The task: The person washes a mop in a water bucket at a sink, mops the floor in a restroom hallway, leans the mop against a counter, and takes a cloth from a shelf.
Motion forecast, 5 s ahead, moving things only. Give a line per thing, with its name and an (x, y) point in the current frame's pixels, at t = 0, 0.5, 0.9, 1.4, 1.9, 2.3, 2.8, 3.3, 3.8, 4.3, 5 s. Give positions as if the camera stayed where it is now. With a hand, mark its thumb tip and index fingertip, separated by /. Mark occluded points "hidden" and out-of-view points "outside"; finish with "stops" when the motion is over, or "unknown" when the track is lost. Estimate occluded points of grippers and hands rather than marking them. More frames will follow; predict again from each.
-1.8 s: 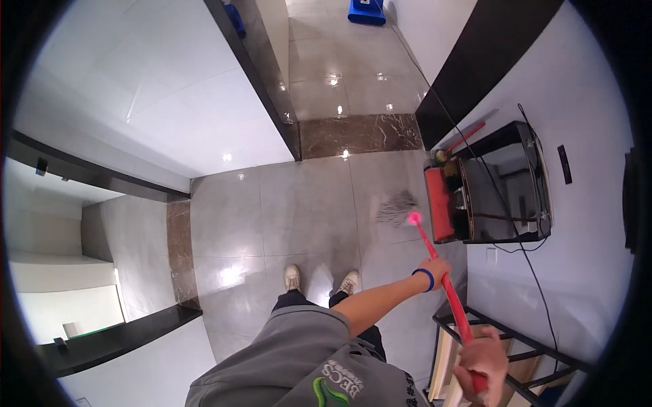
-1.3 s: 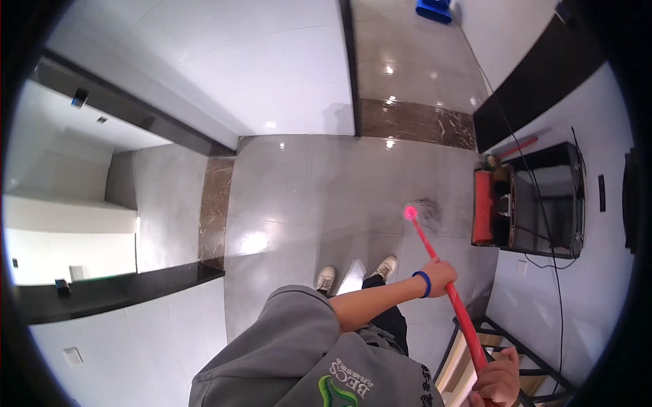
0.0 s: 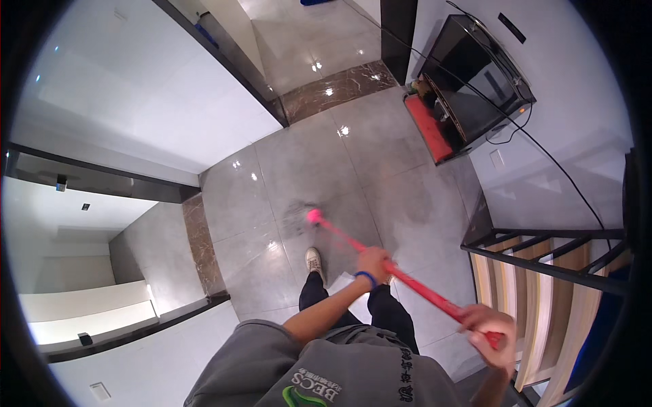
red-handled string mop: (390, 269) (454, 244) (321, 303) (249, 339) (351, 335) (519, 314) (489, 310) (322, 386) (285, 391) outside outside
left hand: (395, 262)/(386, 263) (475, 262)/(470, 258) (376, 305)/(370, 303) (262, 328)/(256, 325) (347, 313)/(340, 314) (506, 298)/(502, 294) (492, 315)/(489, 309) (337, 367)/(333, 363) (293, 370)/(287, 370) (455, 390)/(450, 389) outside/(427, 405)
right hand: (470, 336)/(474, 336) (499, 371)/(511, 368) outside (259, 380)/(261, 377) (405, 396)/(408, 390) (530, 398)/(537, 398) outside outside outside unknown

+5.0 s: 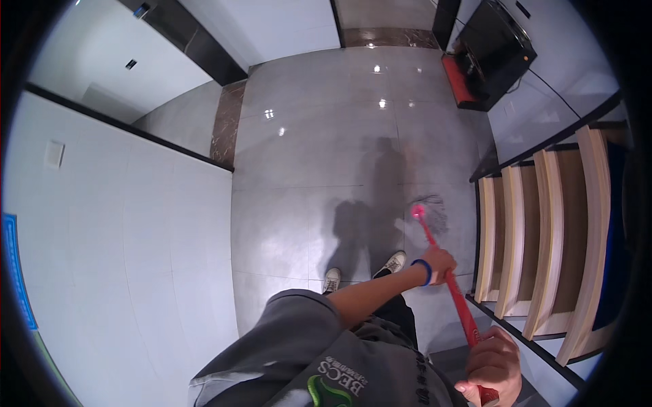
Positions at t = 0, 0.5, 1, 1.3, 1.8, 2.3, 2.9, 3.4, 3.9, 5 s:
red-handled string mop: (449, 278) (262, 293) (352, 326) (474, 360) (475, 366) (308, 379) (328, 391) outside outside outside
left hand: (449, 279)/(445, 273) (276, 284)/(269, 284) (346, 312)/(341, 310) (459, 345)/(459, 341) (476, 350)/(472, 346) (322, 361)/(317, 358) (331, 368)/(328, 366) (458, 399)/(454, 398) outside outside
right hand: (454, 390)/(477, 381) (278, 352)/(287, 350) (400, 389)/(403, 387) outside outside outside outside outside outside outside

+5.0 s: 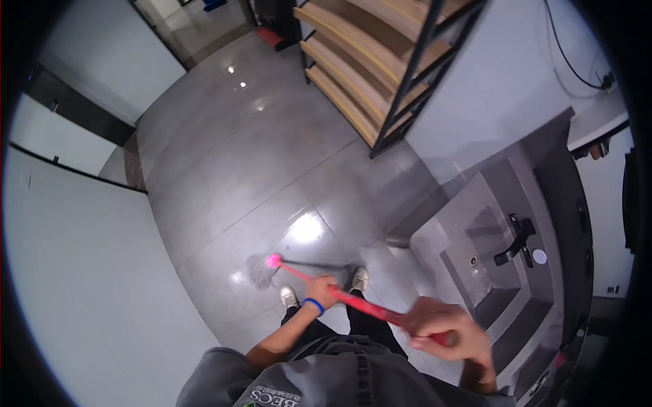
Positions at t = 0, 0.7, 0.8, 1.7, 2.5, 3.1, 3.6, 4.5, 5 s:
red-handled string mop: (340, 295) (455, 239) (444, 257) (242, 380) (426, 377) outside outside outside outside
left hand: (341, 289)/(332, 290) (452, 232)/(445, 228) (446, 248)/(439, 246) (252, 368)/(248, 367) (439, 334)/(432, 334) (338, 395)/(333, 394) outside (458, 385)/(455, 386) outside
right hand: (411, 348)/(421, 342) (461, 304)/(473, 302) (454, 335)/(468, 332) (259, 404)/(259, 402) outside outside outside outside outside

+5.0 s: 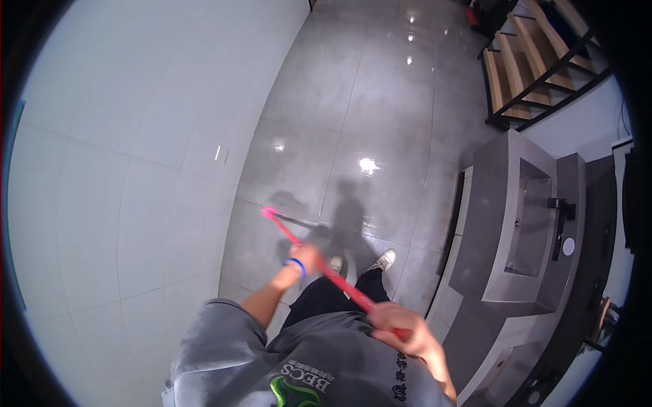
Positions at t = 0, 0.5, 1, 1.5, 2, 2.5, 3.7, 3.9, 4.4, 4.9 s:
red-handled string mop: (325, 269) (328, 296) (464, 373) (406, 389) (254, 363) (347, 406) hidden hidden hidden outside
left hand: (318, 264)/(317, 260) (324, 282)/(320, 278) (459, 352)/(455, 350) (404, 367)/(401, 364) (255, 340)/(255, 338) (347, 380)/(345, 379) (285, 372)/(290, 367) (302, 381)/(307, 374) outside outside
right hand: (375, 336)/(385, 332) (382, 363)/(388, 366) outside outside outside outside outside outside outside outside

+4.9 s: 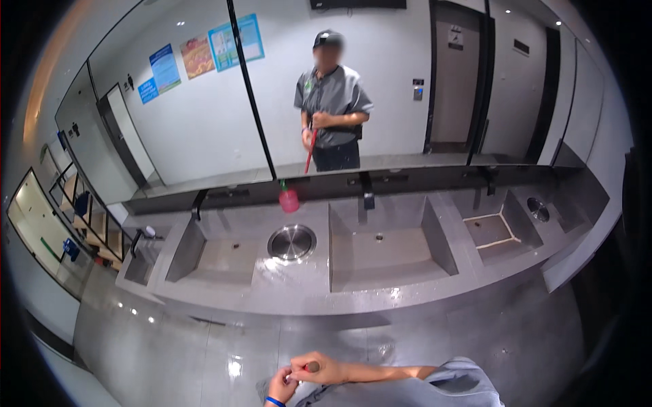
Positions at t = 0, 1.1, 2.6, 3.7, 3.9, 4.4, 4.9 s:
red-handled string mop: (310, 368) hidden (275, 393) outside outside (286, 400) outside
right hand: (294, 377)/(304, 377) (275, 389)/(277, 388) (267, 388)/(289, 391) outside outside outside outside

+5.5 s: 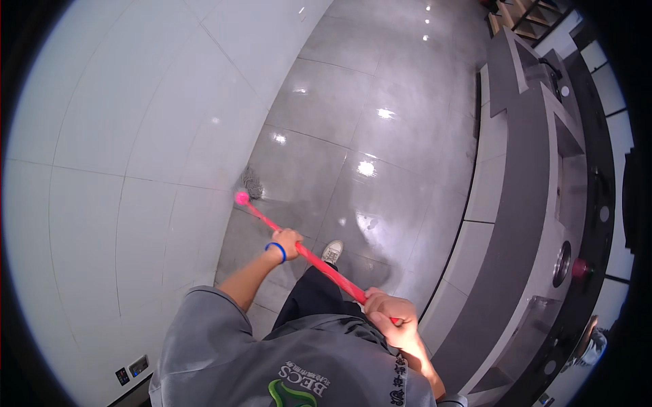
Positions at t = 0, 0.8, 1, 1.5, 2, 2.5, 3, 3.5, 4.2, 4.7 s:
red-handled string mop: (305, 252) (464, 371) (438, 373) (275, 334) (381, 397) outside (297, 401) outside outside outside
left hand: (301, 249)/(297, 246) (458, 354)/(456, 352) (429, 354)/(431, 352) (272, 312)/(269, 310) (374, 368)/(372, 368) (412, 404)/(410, 403) (300, 374)/(298, 371) (294, 383)/(290, 382) outside outside/(281, 405)
right hand: (372, 314)/(382, 323) outside outside (315, 397)/(323, 400) outside outside outside outside outside outside

